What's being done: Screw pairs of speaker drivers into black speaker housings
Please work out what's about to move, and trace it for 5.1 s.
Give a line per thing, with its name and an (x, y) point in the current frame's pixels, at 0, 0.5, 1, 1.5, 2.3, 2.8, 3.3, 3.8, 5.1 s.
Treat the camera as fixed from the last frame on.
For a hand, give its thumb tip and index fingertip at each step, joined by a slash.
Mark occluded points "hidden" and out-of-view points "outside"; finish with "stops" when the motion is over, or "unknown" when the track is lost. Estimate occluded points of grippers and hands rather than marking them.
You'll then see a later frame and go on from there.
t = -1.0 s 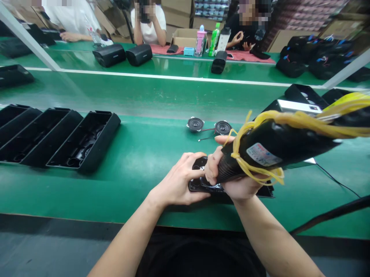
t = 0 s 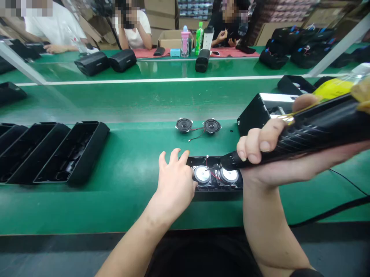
black electric screwdriver with yellow bands: (301, 132) (332, 124) (356, 127) (317, 153) (321, 152) (313, 148) (290, 150) (220, 140) (214, 141)
black speaker housing: (223, 177) (220, 179) (216, 176) (216, 176) (216, 176) (216, 176) (216, 176) (214, 180) (212, 178)
left hand: (193, 182)/(191, 182) (187, 179)/(190, 185) (193, 188)/(198, 190) (194, 208)/(199, 204) (196, 197)/(200, 205) (192, 196)/(199, 203) (188, 199)/(187, 180) (197, 199)/(199, 170) (197, 196)/(200, 173)

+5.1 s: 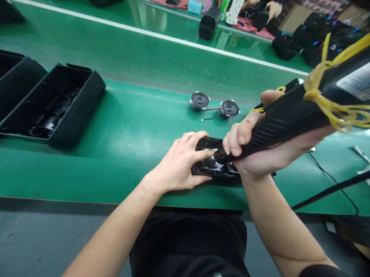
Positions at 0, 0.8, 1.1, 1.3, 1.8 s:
black electric screwdriver with yellow bands: (295, 112) (297, 136) (262, 137) outside (365, 168)
black speaker housing: (225, 163) (234, 167) (240, 165) (233, 163) (193, 89)
left hand: (208, 178)/(216, 156) (209, 177)/(211, 166) (207, 177)/(207, 168) (204, 174)/(215, 156) (173, 103)/(164, 103)
right hand: outside/(268, 95) (322, 158)/(228, 140) (290, 148)/(220, 144) unknown

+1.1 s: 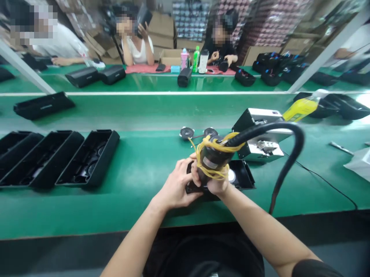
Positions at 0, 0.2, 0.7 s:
black electric screwdriver with yellow bands: (212, 160) (251, 143) (318, 164)
black speaker housing: (223, 178) (218, 178) (177, 132)
left hand: (200, 194)/(199, 186) (198, 191)/(203, 175) (165, 144)/(159, 144)
right hand: (217, 166)/(195, 167) (279, 147)/(228, 134) (332, 145)/(317, 149)

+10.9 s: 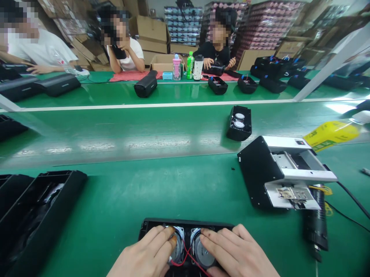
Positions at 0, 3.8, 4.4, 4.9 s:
black electric screwdriver with yellow bands: (316, 219) outside outside (277, 172)
black speaker housing: (186, 248) hidden (202, 239) (205, 252)
wired pair of speaker drivers: (188, 247) hidden (209, 239) (213, 243)

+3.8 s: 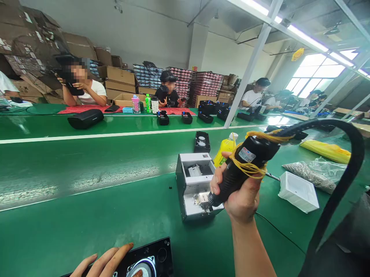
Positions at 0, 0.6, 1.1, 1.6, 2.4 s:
black electric screwdriver with yellow bands: (240, 168) (238, 182) (176, 183) (162, 187) (156, 191)
right hand: (265, 172)/(224, 156) (273, 192)/(201, 168) (179, 199)/(144, 189) (167, 199)/(140, 227) (162, 206)/(137, 232)

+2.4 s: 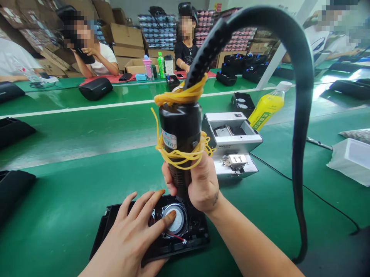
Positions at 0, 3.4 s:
black electric screwdriver with yellow bands: (181, 150) (223, 161)
wired pair of speaker drivers: (161, 220) (145, 233)
right hand: (199, 152)/(169, 179) (242, 175)/(194, 146)

